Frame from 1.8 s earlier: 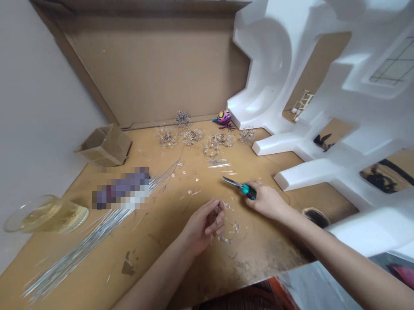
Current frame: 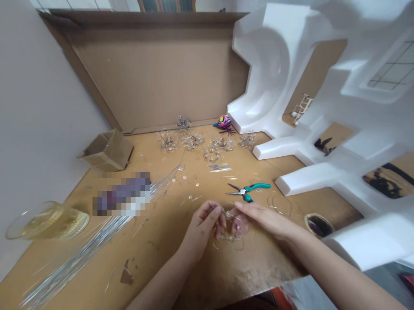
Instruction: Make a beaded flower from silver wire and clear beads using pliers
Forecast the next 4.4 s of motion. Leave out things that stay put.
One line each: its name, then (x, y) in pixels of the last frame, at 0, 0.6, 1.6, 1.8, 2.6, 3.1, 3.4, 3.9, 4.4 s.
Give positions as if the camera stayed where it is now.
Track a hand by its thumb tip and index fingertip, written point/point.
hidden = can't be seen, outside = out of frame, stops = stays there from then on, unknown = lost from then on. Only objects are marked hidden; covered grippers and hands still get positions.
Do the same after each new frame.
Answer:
beaded wire flower ring: (230, 229) (230, 224) (226, 219) (226, 227) stops
short silver wire piece: hidden hidden hidden hidden hidden (227, 169) (226, 169) (228, 183) (227, 178)
left hand: (222, 207)/(221, 214) (221, 205)/(226, 207) (214, 202)/(212, 207) (214, 203)/(212, 205) (208, 191)/(210, 192) (223, 175)/(223, 177) (220, 177)/(221, 177) (223, 183)/(222, 188) (228, 179)/(226, 184)
right hand: (236, 202)/(232, 222) (234, 210)/(229, 205) (235, 205)/(232, 208) (232, 204)/(231, 209) (243, 182)/(238, 185) (247, 177)/(242, 179) (246, 177)/(241, 179) (237, 185)/(233, 187) (232, 181)/(230, 184)

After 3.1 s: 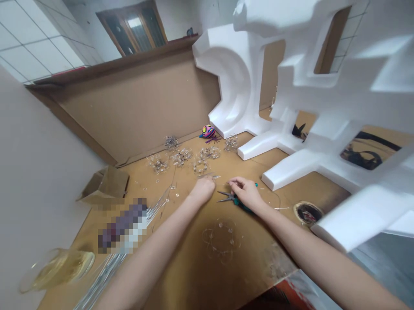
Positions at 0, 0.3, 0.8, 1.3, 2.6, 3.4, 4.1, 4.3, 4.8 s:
short silver wire piece: (215, 177) (214, 177) (215, 192) (211, 189) (200, 175) (198, 175) (196, 181) (196, 182) (191, 188)
left hand: (212, 185)/(214, 186) (209, 187)/(212, 187) (211, 193)/(213, 198) (210, 190)/(211, 195) (193, 170)/(193, 173) (196, 173)/(195, 177) (195, 176)/(196, 180) (194, 176)/(196, 180) (189, 177)/(191, 184)
right hand: (230, 183)/(228, 184) (230, 182)/(227, 185) (223, 192)/(221, 194) (216, 190)/(216, 193) (205, 167)/(205, 170) (201, 175)/(203, 177) (196, 183)/(200, 179) (198, 180)/(202, 185) (190, 181)/(197, 190)

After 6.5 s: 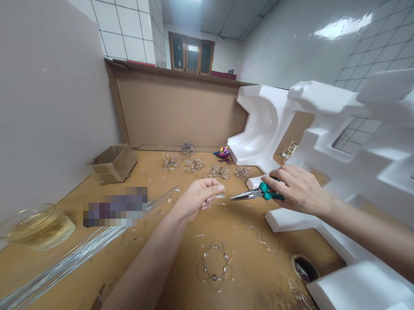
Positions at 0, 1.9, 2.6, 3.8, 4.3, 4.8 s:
green-handled needle-nose pliers: (262, 192) (272, 185) (262, 192) (258, 196) stops
left hand: (225, 186)/(221, 193) (227, 188)/(221, 195) (229, 190)/(221, 197) (230, 193)/(221, 199) (230, 194)/(222, 200) (229, 190)/(224, 199)
right hand: (269, 187)/(264, 180) (286, 190)/(272, 177) (275, 183)/(261, 180) (271, 186)/(259, 184) (272, 184)/(259, 182) (271, 198)/(265, 193)

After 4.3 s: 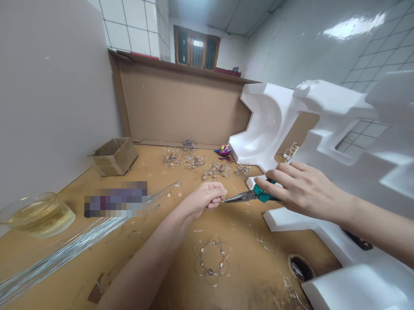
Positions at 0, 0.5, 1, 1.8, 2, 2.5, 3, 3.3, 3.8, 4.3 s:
green-handled needle-nose pliers: (258, 193) (260, 195) (255, 202) (242, 216) (239, 217) (242, 214) stops
beaded wire flower ring: (212, 257) (212, 257) (212, 257) (212, 257) (212, 257) (212, 257) (212, 257) (212, 257) (218, 251) (221, 258)
short silver wire piece: (223, 200) (225, 198) (224, 196) (227, 199) (227, 204) (221, 217) hidden hidden hidden hidden
left hand: (230, 191)/(222, 196) (229, 188)/(224, 196) (225, 187)/(223, 194) (230, 193)/(224, 199) (230, 202)/(223, 208) (220, 219)/(217, 225) (199, 239)/(196, 242) (202, 242)/(200, 247) (204, 234)/(204, 237) (211, 236)/(209, 240)
right hand: (272, 183)/(259, 181) (271, 197)/(265, 192) (264, 212)/(254, 198) (244, 224)/(248, 218) (236, 223)/(242, 216) (224, 217)/(222, 226) (224, 214)/(221, 216) (223, 216)/(221, 219) (221, 218)/(221, 221) (218, 219)/(217, 224)

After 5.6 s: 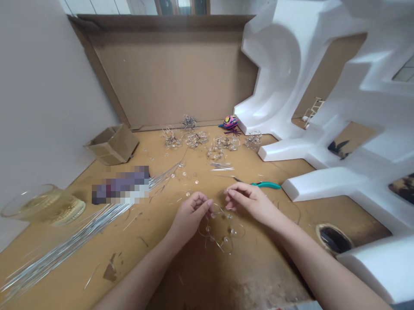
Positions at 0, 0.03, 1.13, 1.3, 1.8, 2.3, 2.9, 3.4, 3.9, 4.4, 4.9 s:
beaded wire flower ring: (220, 227) (220, 228) (216, 228) (219, 230) (221, 229) (224, 229) (225, 231) (213, 221) (219, 218) (228, 223) (228, 222)
left hand: (214, 201)/(209, 208) (213, 201)/(209, 208) (215, 201)/(210, 205) (215, 202)/(211, 206) (214, 203)/(214, 203) (211, 204)/(215, 202) (221, 215)/(224, 204) (207, 196)/(203, 198) (206, 195)/(201, 196) (216, 207)/(216, 207) (218, 212)/(220, 213)
right hand: (228, 192)/(227, 196) (229, 192)/(227, 196) (225, 211)/(222, 215) (226, 209)/(224, 213) (224, 208)/(225, 211) (224, 208)/(226, 211) (223, 211)/(225, 213) (221, 216)/(219, 206) (225, 200)/(224, 208) (230, 207)/(228, 210) (230, 212)/(226, 214)

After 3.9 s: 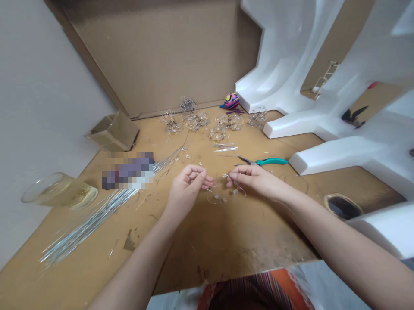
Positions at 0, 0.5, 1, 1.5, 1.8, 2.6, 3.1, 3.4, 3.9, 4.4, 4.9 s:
green-handled needle-nose pliers: (259, 163) (259, 163) (259, 163) (259, 163) (259, 163) (259, 163) (259, 167) (259, 168) (285, 168) (276, 185) (282, 193)
beaded wire flower ring: (223, 189) (233, 195) (233, 194) (233, 197) (223, 196) (222, 198) (222, 196) (222, 200) (217, 200) (215, 205) (217, 208)
left hand: (210, 172)/(205, 174) (221, 182)/(221, 183) (223, 188)/(225, 189) (223, 181)/(221, 188) (219, 178)/(222, 184) (216, 175)/(221, 177) (213, 173)/(218, 176) (212, 174)/(218, 176) (212, 174)/(219, 178) (218, 182)/(225, 188) (217, 183)/(223, 187)
right hand: (229, 176)/(229, 184) (235, 183)/(233, 186) (235, 188)/(231, 189) (238, 183)/(232, 190) (235, 186)/(229, 189) (230, 186)/(228, 190) (261, 182)/(259, 164) (266, 187)/(258, 163) (297, 181)/(280, 169) (294, 191)/(282, 183) (301, 203)/(295, 197)

